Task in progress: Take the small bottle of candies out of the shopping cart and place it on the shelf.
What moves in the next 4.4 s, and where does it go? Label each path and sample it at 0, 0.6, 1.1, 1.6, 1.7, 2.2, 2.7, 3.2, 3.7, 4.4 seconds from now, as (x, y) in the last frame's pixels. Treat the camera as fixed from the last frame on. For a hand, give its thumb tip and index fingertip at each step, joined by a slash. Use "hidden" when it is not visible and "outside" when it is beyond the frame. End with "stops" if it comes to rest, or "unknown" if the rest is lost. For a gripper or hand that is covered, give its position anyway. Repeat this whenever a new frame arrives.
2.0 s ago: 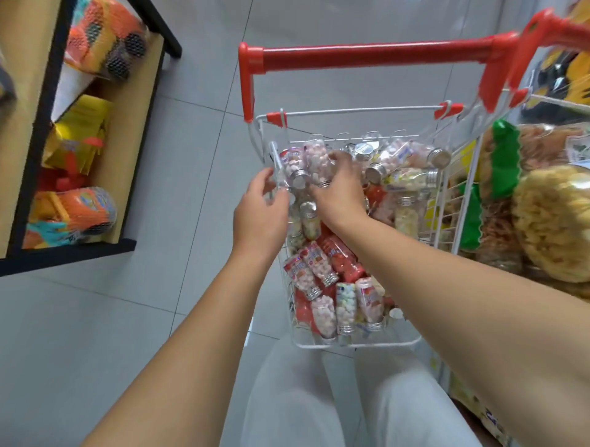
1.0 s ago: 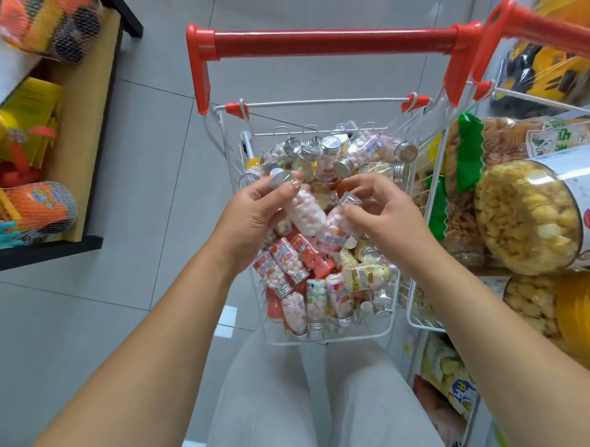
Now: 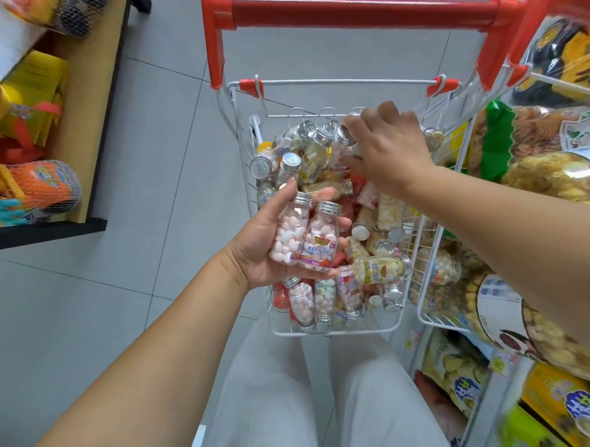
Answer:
small bottle of pink candies: (290, 230) (296, 231) (450, 273) hidden hidden hidden hidden hidden hidden hidden
small bottle of pink candies: (321, 236) (327, 242) (532, 324) hidden hidden hidden hidden hidden hidden hidden
small bottle of pink candies: (343, 143) (361, 114) outside hidden hidden hidden hidden hidden hidden hidden
left hand: (295, 183)/(337, 196) (300, 182)/(345, 214) (492, 181)/(540, 264) unknown
right hand: (345, 153)/(354, 128) (368, 126)/(386, 93) unknown

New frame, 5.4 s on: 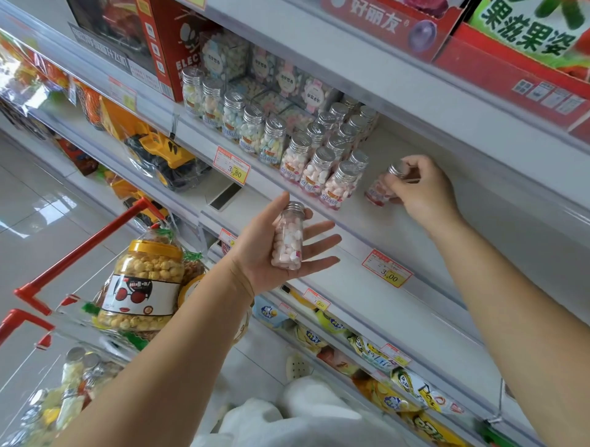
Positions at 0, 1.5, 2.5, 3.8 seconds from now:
small bottle of pink candies: (289, 238) (323, 244) (378, 207) (379, 138)
small bottle of pink candies: (385, 184) (364, 148) stops
left hand: (295, 194)/(317, 218) (333, 197)/(359, 238) (366, 229)/(362, 206) (278, 222)/(273, 205)
right hand: (378, 171)/(392, 161) (342, 203)/(332, 200) (414, 194)/(399, 176) (374, 126)/(368, 142)

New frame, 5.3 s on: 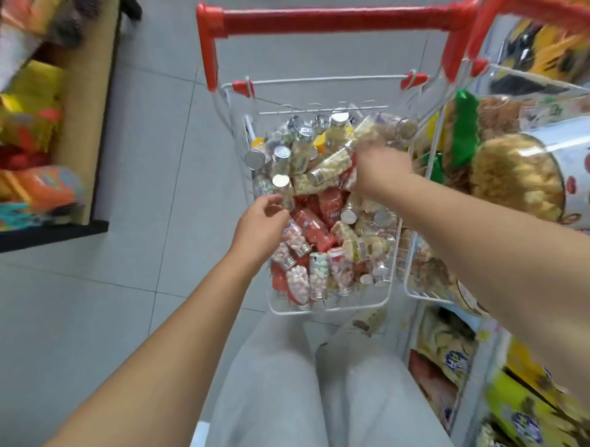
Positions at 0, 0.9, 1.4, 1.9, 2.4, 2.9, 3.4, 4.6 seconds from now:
small bottle of pink candies: hidden (243, 211) (251, 197) (289, 183) (283, 175) (277, 185) (277, 191) hidden
small bottle of pink candies: hidden hidden (306, 162) (321, 181) (311, 170) (306, 181) (307, 188) hidden
small bottle of pink candies: (396, 127) (396, 127) (396, 127) (392, 126) (348, 188) (343, 202) (340, 212) hidden
left hand: (283, 212)/(283, 198) (250, 192)/(257, 194) (251, 174)/(270, 181) (289, 158)/(317, 167) (281, 152)/(310, 152) (271, 165)/(299, 166) (272, 171)/(297, 173) unknown
right hand: (364, 177)/(363, 152) (265, 166)/(253, 140) (331, 154)/(317, 153) (402, 129)/(411, 110) (367, 183)/(369, 198) (385, 146)/(390, 125) (382, 157)/(378, 134) unknown

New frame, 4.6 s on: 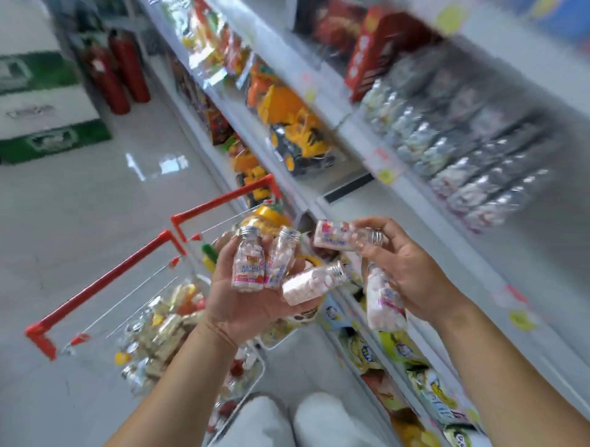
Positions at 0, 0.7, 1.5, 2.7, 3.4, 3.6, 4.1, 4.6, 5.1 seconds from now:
small bottle of pink candies: (248, 261) (415, 253) (413, 245) (429, 249) (432, 253) (433, 253) (446, 251) (444, 258) (447, 261)
small bottle of pink candies: (281, 258) (457, 257) (454, 254) (470, 257) (473, 261) (474, 262) (489, 257) (485, 266) (489, 269)
small bottle of pink candies: (313, 283) (483, 289) (476, 293) (494, 292) (499, 296) (500, 297) (543, 287) (587, 276) (580, 269)
small bottle of pink candies: (344, 236) (569, 238) (530, 238) (526, 234) stops
small bottle of pink candies: (383, 297) (577, 275) (567, 270) (561, 244) (552, 217) stops
left hand: (247, 238)/(288, 242) (418, 229)/(445, 241) (421, 222)/(445, 240) (432, 229)/(463, 244) (435, 231)/(464, 248) (434, 231)/(465, 247) (450, 229)/(476, 245) (450, 235)/(475, 251) (451, 238)/(478, 255)
right hand: (358, 246)/(355, 232) (562, 236)/(577, 219) (532, 244)/(543, 226) (541, 253)/(556, 233) (563, 207)/(544, 217) (567, 206)/(543, 216) (578, 288)/(563, 266) (585, 272)/outside outside

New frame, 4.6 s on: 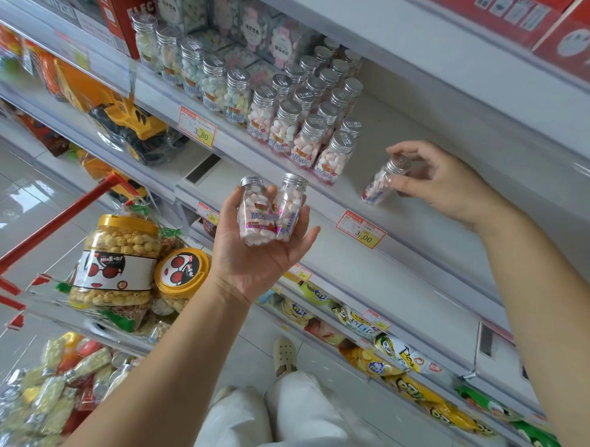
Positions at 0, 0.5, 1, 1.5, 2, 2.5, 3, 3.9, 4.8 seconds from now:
small bottle of pink candies: (255, 213) (263, 214) (261, 216) (267, 210) (274, 217) (274, 197) (270, 196) (340, 206) (393, 149)
small bottle of pink candies: (288, 207) (295, 209) (292, 211) (303, 208) (350, 188) (385, 155) (361, 114) (367, 106) (367, 106)
small bottle of pink candies: (384, 181) (383, 175) (364, 123) (356, 117) stops
left hand: (253, 186)/(282, 194) (258, 188)/(289, 196) (257, 191)/(286, 198) (264, 183)/(299, 195) (276, 190)/(311, 204) (271, 173)/(298, 180) (268, 172)/(298, 176) (316, 210)/(326, 196) (288, 196)/(294, 183)
right hand: (387, 177)/(388, 153) (398, 154)/(396, 153) (368, 111)/(367, 110) (375, 133)/(365, 151) (374, 165)/(365, 170) (397, 128)/(390, 140) (365, 95)/(362, 108) (360, 184)/(355, 173) (404, 128)/(402, 133)

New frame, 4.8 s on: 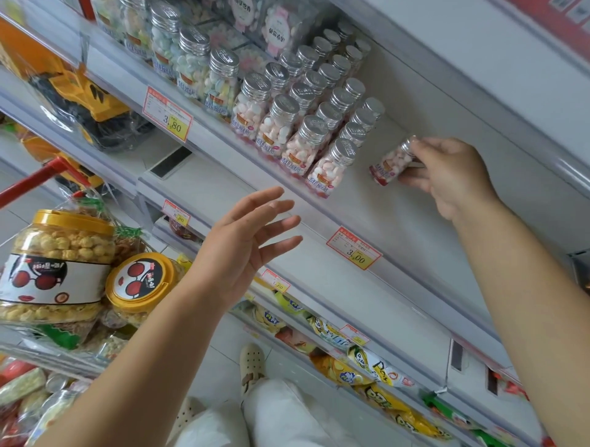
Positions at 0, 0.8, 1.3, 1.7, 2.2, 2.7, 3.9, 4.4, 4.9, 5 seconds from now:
small bottle of pink candies: (393, 162) (369, 86) hidden hidden hidden hidden hidden hidden hidden hidden
left hand: (277, 209)/(283, 193) (250, 207)/(261, 191) (187, 226)/(197, 208) outside outside outside outside outside outside outside
right hand: (407, 141)/(403, 146) (360, 76)/(362, 82) (360, 74)/(357, 63) (53, 338)/(23, 335) outside outside outside outside outside outside

